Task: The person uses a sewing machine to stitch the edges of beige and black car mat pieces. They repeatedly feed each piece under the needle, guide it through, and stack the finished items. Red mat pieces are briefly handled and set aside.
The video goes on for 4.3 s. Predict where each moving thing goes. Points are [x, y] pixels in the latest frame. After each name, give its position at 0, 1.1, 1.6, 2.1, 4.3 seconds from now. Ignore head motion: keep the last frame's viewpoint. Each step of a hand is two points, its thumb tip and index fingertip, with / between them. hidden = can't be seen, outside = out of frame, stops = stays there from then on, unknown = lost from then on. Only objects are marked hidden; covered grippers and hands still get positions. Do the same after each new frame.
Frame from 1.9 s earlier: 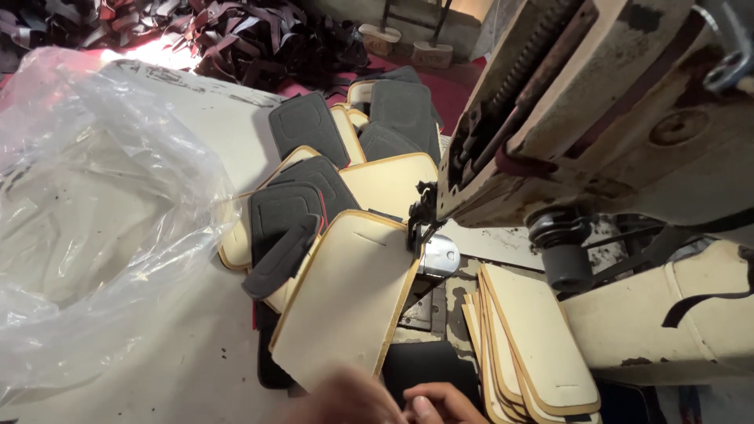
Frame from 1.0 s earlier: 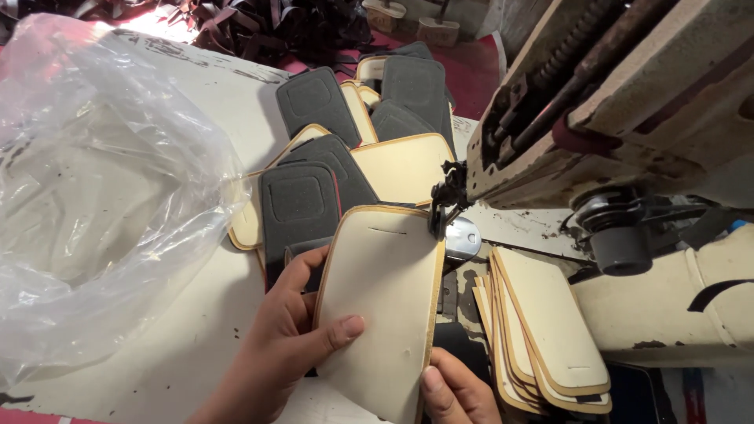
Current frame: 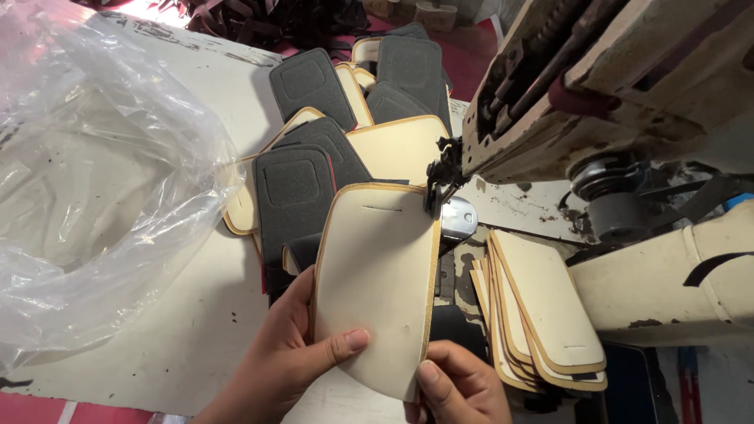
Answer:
beige mat piece with tan edge: [376, 284] [377, 264] [377, 237] [380, 213] [393, 155]
left hand: [361, 344]/[364, 266] [373, 319]/[370, 252] [373, 286]/[368, 227] [377, 247]/[371, 208] [360, 167]/[328, 115]
right hand: [425, 372]/[405, 362] [434, 352]/[406, 354] [437, 324]/[410, 327] [437, 294]/[410, 300] outside

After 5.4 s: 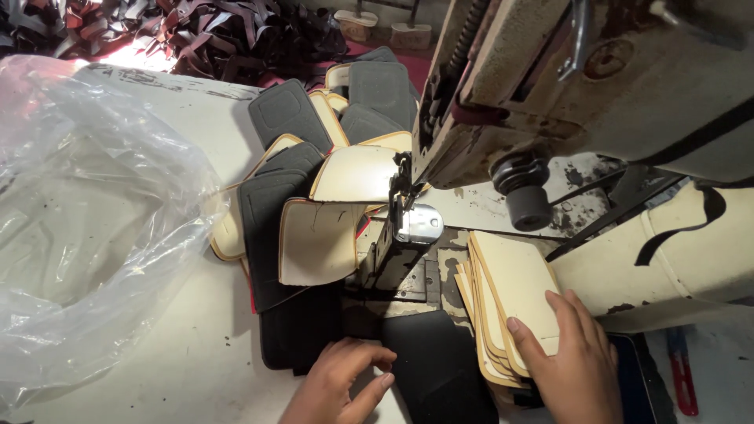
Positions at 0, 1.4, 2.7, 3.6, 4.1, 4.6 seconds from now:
beige mat piece with tan edge: [518, 294] [522, 310] [362, 331] [337, 302] [340, 276] [341, 267]
black mat piece: [434, 365] [401, 370] hidden hidden hidden hidden
left hand: [388, 383]/[390, 362] [377, 365]/[393, 336] [321, 312]/[352, 287] [306, 271]/[335, 268] [314, 243]/[342, 241] [313, 235]/[341, 233]
right hand: [513, 330]/[551, 299] [571, 364]/[559, 332] [407, 390]/[427, 336] [404, 335]/[386, 323] [489, 313]/[498, 285] [685, 296]/[734, 298]

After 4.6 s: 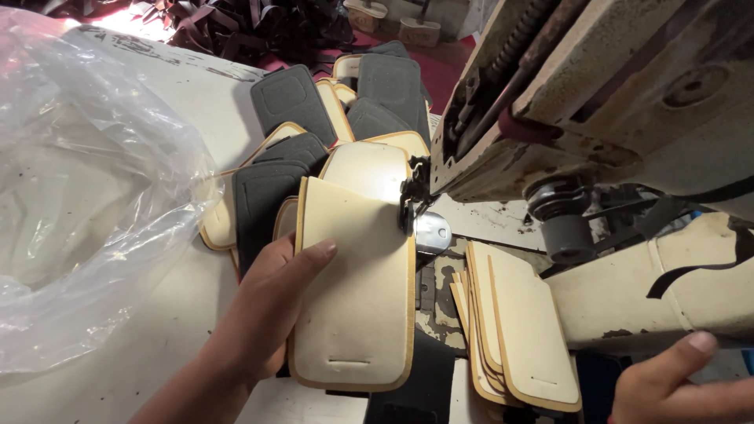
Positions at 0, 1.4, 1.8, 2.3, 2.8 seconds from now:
beige mat piece with tan edge: [355, 286] [350, 279] [353, 261] [355, 227] [356, 194]
left hand: [328, 250]/[354, 246] [336, 328]/[344, 282] [339, 310]/[348, 261] [345, 272]/[351, 240] [346, 239]/[341, 210]
right hand: [713, 341]/outside [404, 371]/[382, 358] [410, 352]/[386, 334] [412, 312]/[386, 315] [410, 280]/[380, 287]

